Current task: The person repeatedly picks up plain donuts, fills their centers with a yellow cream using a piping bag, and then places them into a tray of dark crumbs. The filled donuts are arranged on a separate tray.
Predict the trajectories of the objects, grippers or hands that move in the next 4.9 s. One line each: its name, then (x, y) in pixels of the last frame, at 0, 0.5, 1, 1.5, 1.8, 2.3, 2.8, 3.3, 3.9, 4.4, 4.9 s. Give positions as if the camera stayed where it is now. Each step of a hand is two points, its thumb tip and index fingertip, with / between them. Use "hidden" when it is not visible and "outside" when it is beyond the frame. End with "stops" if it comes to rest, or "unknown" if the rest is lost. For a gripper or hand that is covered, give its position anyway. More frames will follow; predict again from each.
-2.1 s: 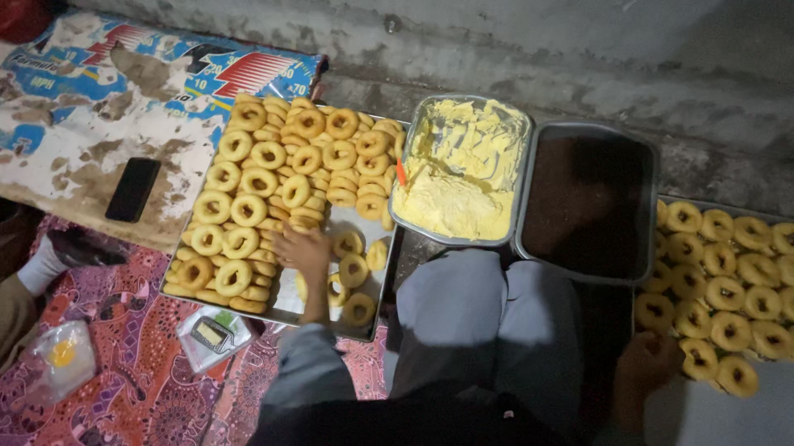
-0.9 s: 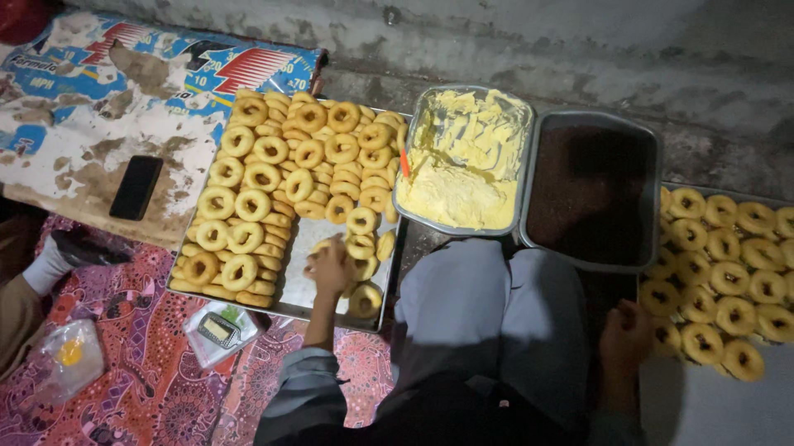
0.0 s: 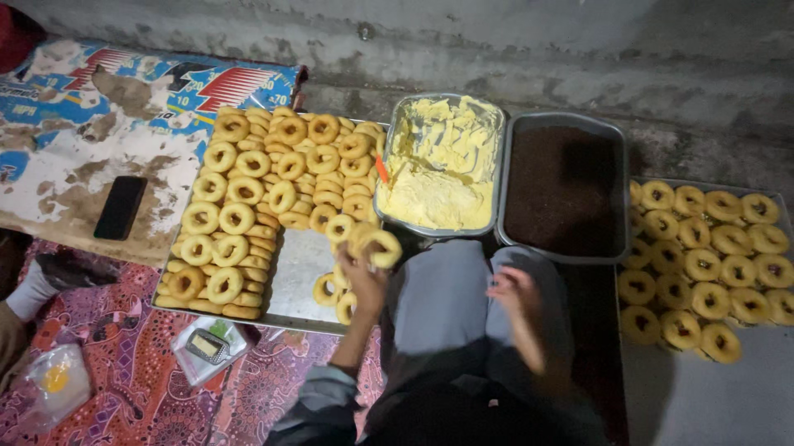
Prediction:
ring donut: (361, 239) (430, 267) (398, 256) (397, 245) (396, 250) (401, 245) (414, 245) (528, 205) (544, 203) (605, 251) (650, 373)
ring donut: (381, 249) (455, 262) (431, 199) (431, 199) (408, 221) (428, 227) (436, 222) (569, 220) (589, 208) (611, 247) (652, 368)
left hand: (381, 263)/(369, 243) (413, 267)/(415, 259) (378, 249)/(398, 242) (379, 245)/(392, 235) (381, 245)/(396, 235) (389, 250)/(398, 241) (401, 250)/(409, 240) (525, 203)/(527, 208) (523, 208)/(536, 205) (552, 224)/(553, 221) (356, 284)/(336, 279)
right hand: (508, 283)/(502, 271) (449, 272)/(460, 239) (428, 216)/(424, 207) (422, 213)/(422, 208) (409, 242)/(404, 232) (421, 250)/(419, 239) (434, 236)/(432, 227) (569, 225)/(570, 215) (584, 222)/(591, 207) (588, 265)/(605, 250) (661, 368)/(656, 361)

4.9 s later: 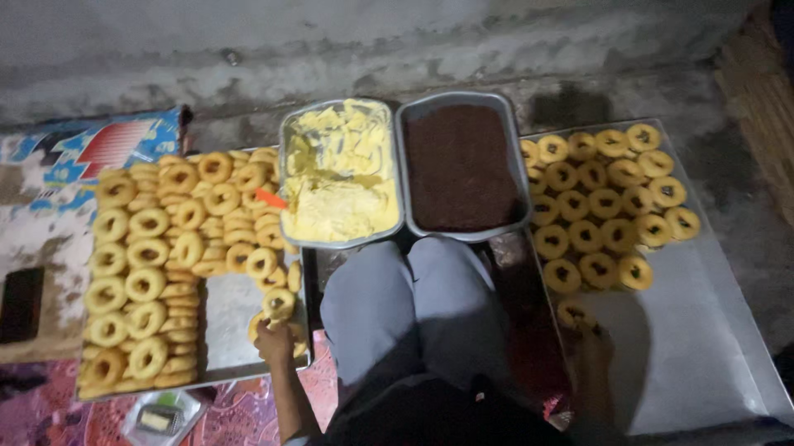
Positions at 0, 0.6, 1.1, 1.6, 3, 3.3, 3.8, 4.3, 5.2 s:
ring donut: (261, 327) (253, 312) (302, 301) (332, 289) (313, 278) (307, 281) (308, 277) (329, 275) (427, 178)
ring donut: (279, 304) (269, 307) (313, 294) (344, 282) (335, 226) (304, 275) (334, 226) (330, 242) (474, 195)
left hand: (285, 319)/(265, 320) (266, 297)/(246, 309) (307, 299)/(310, 301) (309, 292)/(333, 271) (300, 291)/(307, 273) (291, 284)/(307, 266) (294, 289)/(305, 272) (316, 285)/(326, 269) (430, 189)/(420, 178)
right hand: (579, 310)/(576, 304) (507, 273)/(541, 263) (356, 312)/(356, 288) (355, 298)/(352, 261) (338, 243)/(327, 233) (320, 294)/(307, 285) (339, 240)/(329, 233) (340, 256)/(332, 243) (481, 200)/(480, 191)

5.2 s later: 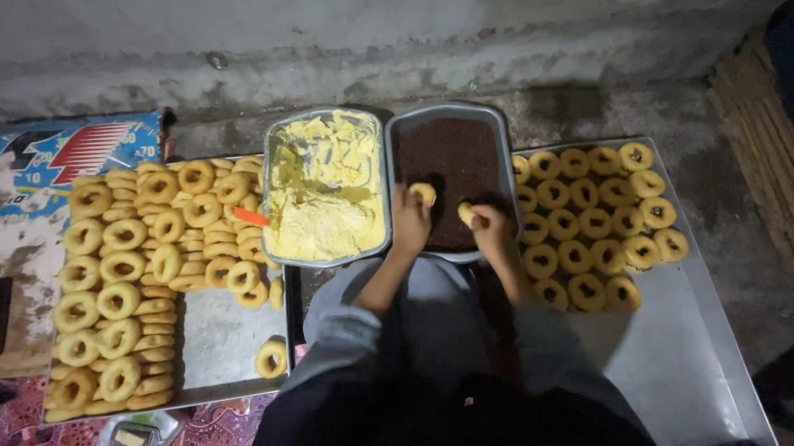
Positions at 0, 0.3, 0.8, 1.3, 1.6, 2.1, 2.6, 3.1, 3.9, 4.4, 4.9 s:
ring donut: (422, 196) (433, 192) (447, 220) (606, 339) (574, 377) (564, 368) stops
ring donut: (469, 214) (479, 230) (451, 213) (608, 332) (574, 372) (564, 364) stops
ring donut: (272, 359) (272, 359) (272, 359) (272, 359) (274, 354) (234, 303) (242, 295) (302, 305) (307, 295) (313, 284) (366, 268)
ring donut: (243, 276) (243, 276) (243, 276) (243, 276) (243, 276) (243, 276) (264, 282) (311, 302) (322, 251) (327, 273) (373, 260)
left hand: (424, 205)/(415, 193) (427, 197)/(425, 188) (429, 219)/(442, 211) (314, 269)/(296, 257) (267, 342)/(242, 347) (232, 300)/(210, 298) (260, 282)/(244, 277) (292, 304)/(303, 298) (283, 293)/(301, 278) (295, 286)/(310, 271) (351, 268)/(367, 256)
right hand: (476, 217)/(475, 209) (500, 229)/(496, 222) (462, 217)/(478, 195) (610, 337)/(610, 330) (579, 371)/(576, 367) (561, 344)/(592, 339) (416, 302)/(419, 283) (316, 321)/(314, 295) (323, 267)/(312, 263) (333, 299)/(322, 289) (387, 278)/(379, 266)

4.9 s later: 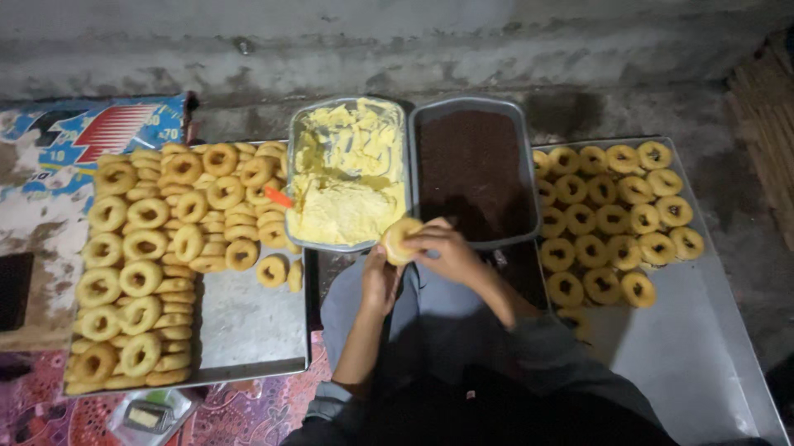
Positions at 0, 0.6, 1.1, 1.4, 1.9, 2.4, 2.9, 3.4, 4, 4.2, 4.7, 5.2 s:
ring donut: (395, 247) (464, 190) (471, 204) (510, 228) (641, 391) (601, 390) (592, 403) hidden hidden hidden hidden hidden
ring donut: (404, 238) (499, 212) (472, 197) (513, 223) (644, 386) (602, 386) (592, 401) hidden hidden hidden hidden hidden
ring donut: (272, 271) (272, 271) (272, 271) (272, 271) (272, 271) (272, 271) (272, 271) (272, 271) (272, 271) (272, 271) (268, 304) (358, 299)
ring donut: (295, 276) (295, 276) (295, 276) (295, 276) (295, 276) (295, 276) (295, 276) (295, 276) (295, 276) (295, 276) (271, 314) (357, 343)
left hand: (380, 246)/(395, 235) (462, 192)/(457, 185) (449, 206)/(459, 201) (467, 218)/(475, 212) (396, 236)/(397, 243) (405, 239)/(411, 243) (386, 263)/(399, 263) (301, 271)/(269, 269) (302, 266)/(283, 256) (301, 267)/(285, 258) (254, 315)/(267, 300) (317, 319)/(345, 317)
right hand: (416, 257)/(410, 244) (522, 213)/(515, 208) (478, 208)/(489, 184) (532, 226)/(516, 218) (672, 395)/(661, 384) (616, 371)/(627, 370) (439, 289)/(446, 261) (416, 287)/(418, 270) (415, 286)/(417, 269) (415, 286)/(417, 271) (407, 281)/(407, 270) (356, 289)/(350, 278)

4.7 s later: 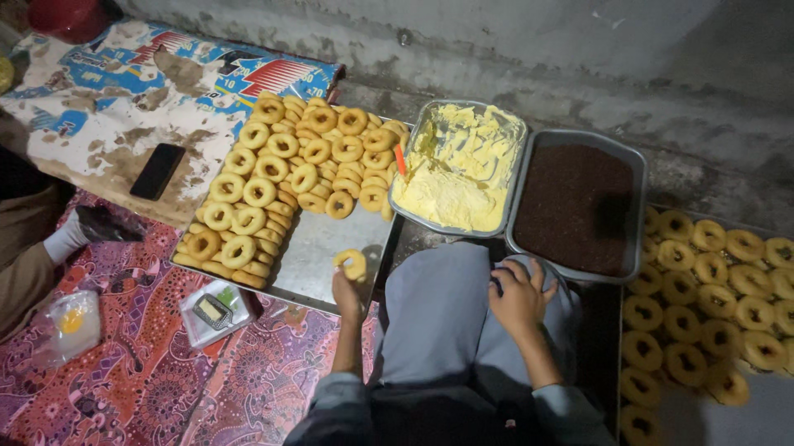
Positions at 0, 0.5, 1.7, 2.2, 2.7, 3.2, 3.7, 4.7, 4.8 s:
ring donut: (351, 264) (441, 284) (434, 199) (440, 202) (416, 228) (431, 222) (483, 236) (612, 252) (612, 231)
ring donut: (354, 271) (431, 321) (402, 237) (406, 237) (408, 237) (422, 245) (473, 249) (565, 228) (573, 236)
left hand: (339, 267)/(352, 260) (401, 286)/(425, 295) (381, 229)/(399, 224) (383, 229)/(402, 223) (400, 238)/(411, 225) (405, 241)/(418, 230) (460, 244)/(476, 237) (557, 225)/(563, 227) (554, 231)/(568, 229)
right hand: (492, 285)/(496, 275) (445, 273)/(440, 262) (429, 212)/(427, 197) (434, 214)/(433, 199) (424, 245)/(417, 229) (430, 240)/(430, 228) (494, 253)/(491, 239) (633, 259)/(629, 253) (613, 246)/(623, 236)

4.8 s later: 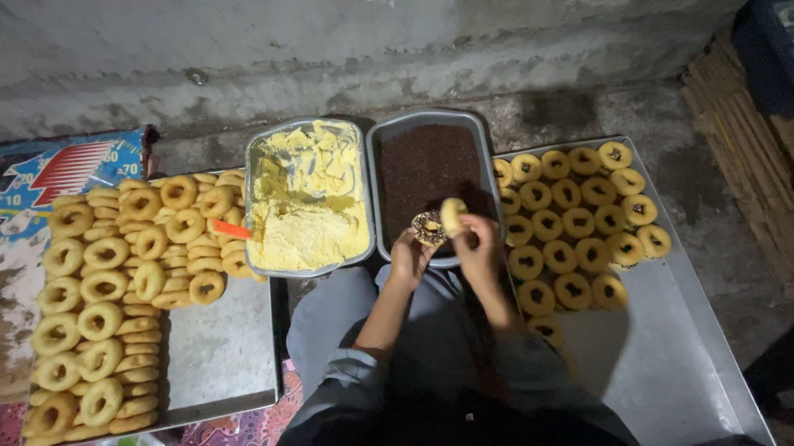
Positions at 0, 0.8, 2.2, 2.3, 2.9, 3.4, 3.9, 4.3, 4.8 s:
large metal tray of plain donuts: (155, 301) (155, 301) (140, 318) (135, 321) (120, 340) (116, 350) stops
ring donut: (453, 217) (625, 339) hidden hidden hidden hidden hidden hidden hidden
ring donut: (429, 228) (621, 345) hidden hidden hidden hidden hidden hidden hidden
bunch of plain donuts: (74, 409) (74, 409) (74, 409) (74, 409) (74, 409) (74, 409) (58, 445) outside (223, 359)
left hand: (412, 231)/(422, 224) (312, 279)/(316, 271) (240, 417)/(236, 416) (238, 418)/(235, 416) (235, 431)/(229, 429) (121, 413)/(70, 422) (72, 404)/(14, 433) (93, 398)/(42, 420) (274, 328)/(239, 322)
right hand: (456, 233)/(461, 221) (626, 340)/(620, 331) (532, 337)/(549, 319) (509, 337)/(522, 317) (449, 324)/(454, 308) (432, 312)/(437, 296) (424, 319)/(431, 300) (423, 321)/(428, 303) (420, 313)/(427, 296)

